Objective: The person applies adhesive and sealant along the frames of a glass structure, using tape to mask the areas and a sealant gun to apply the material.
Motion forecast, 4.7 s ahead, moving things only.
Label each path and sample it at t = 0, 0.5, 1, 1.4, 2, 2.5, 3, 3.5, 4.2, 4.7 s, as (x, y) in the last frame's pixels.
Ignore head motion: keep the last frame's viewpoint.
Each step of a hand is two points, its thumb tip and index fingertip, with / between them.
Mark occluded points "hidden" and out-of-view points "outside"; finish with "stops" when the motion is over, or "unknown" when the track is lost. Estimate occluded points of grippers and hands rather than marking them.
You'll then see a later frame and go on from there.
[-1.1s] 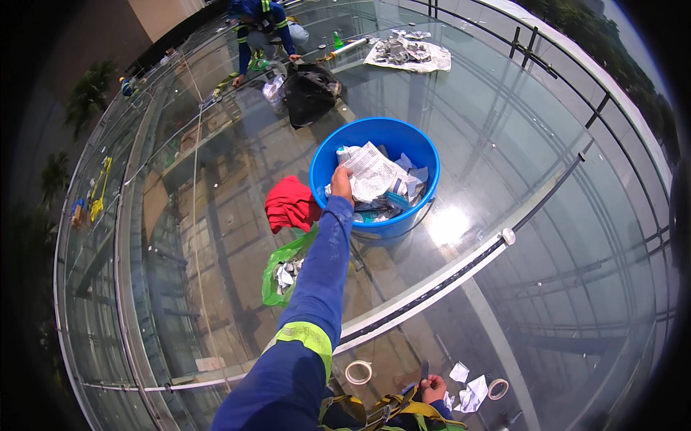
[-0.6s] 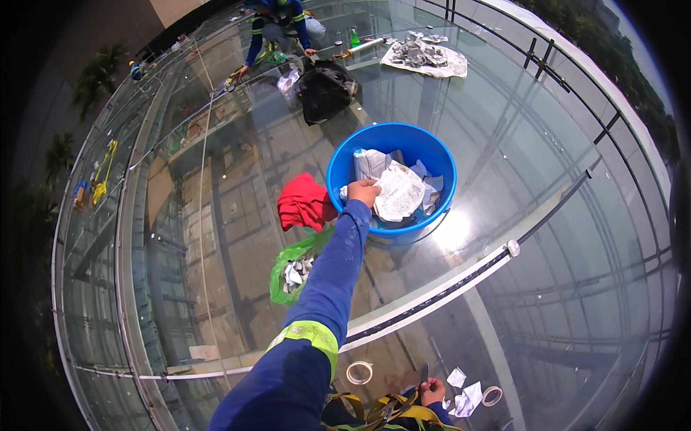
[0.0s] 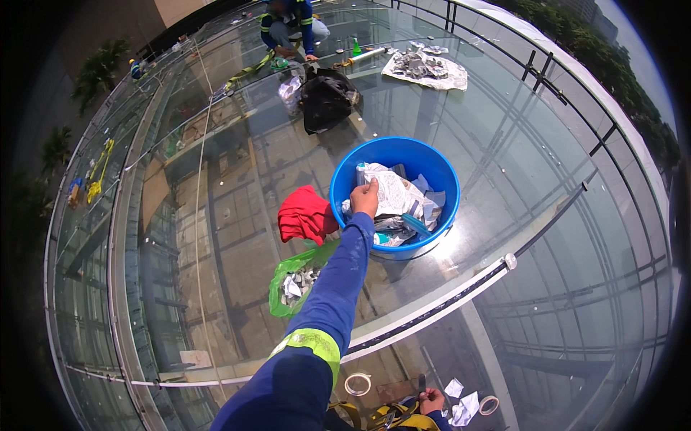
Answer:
printed paper sheet: (391, 192) (376, 173) (425, 338) outside outside outside outside outside outside (327, 411)
torn grayish paper piece: hidden hidden hidden hidden hidden hidden hidden hidden outside (431, 248)
flat metal spatula: (422, 385) (434, 386) (477, 356) outside outside hidden hidden hidden hidden hidden
left hand: (375, 178)/(368, 186) (379, 191)/(366, 176) (396, 372)/(415, 346) outside outside outside outside outside outside (314, 403)/(316, 401)
right hand: (420, 393)/(424, 391) (430, 395)/(437, 393) (464, 379)/(453, 341) outside outside outside outside outside outside (469, 274)/(474, 270)

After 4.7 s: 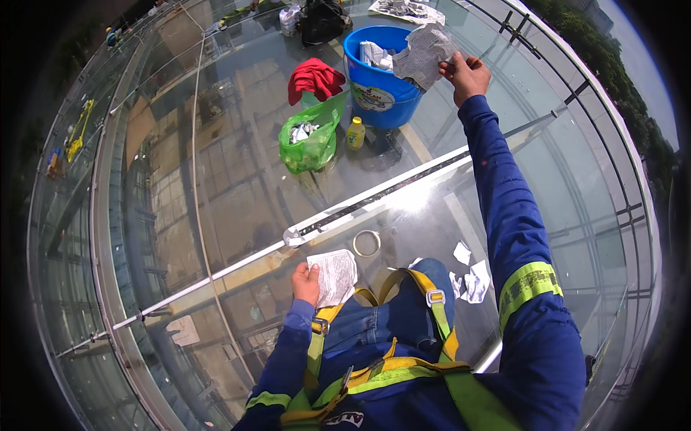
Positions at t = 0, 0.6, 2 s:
printed paper sheet: (334, 277) (340, 271) (321, 246)
torn grayish paper piece: (423, 55) (388, 50) (388, 50)
flat metal spatula: hidden (404, 63) (375, 283)
left hand: (318, 266)/(320, 265) (322, 260)/(323, 261) (295, 252)/(302, 246)
right hand: (456, 52)/(458, 56) (393, 66)/(397, 66) (387, 290)/(376, 292)

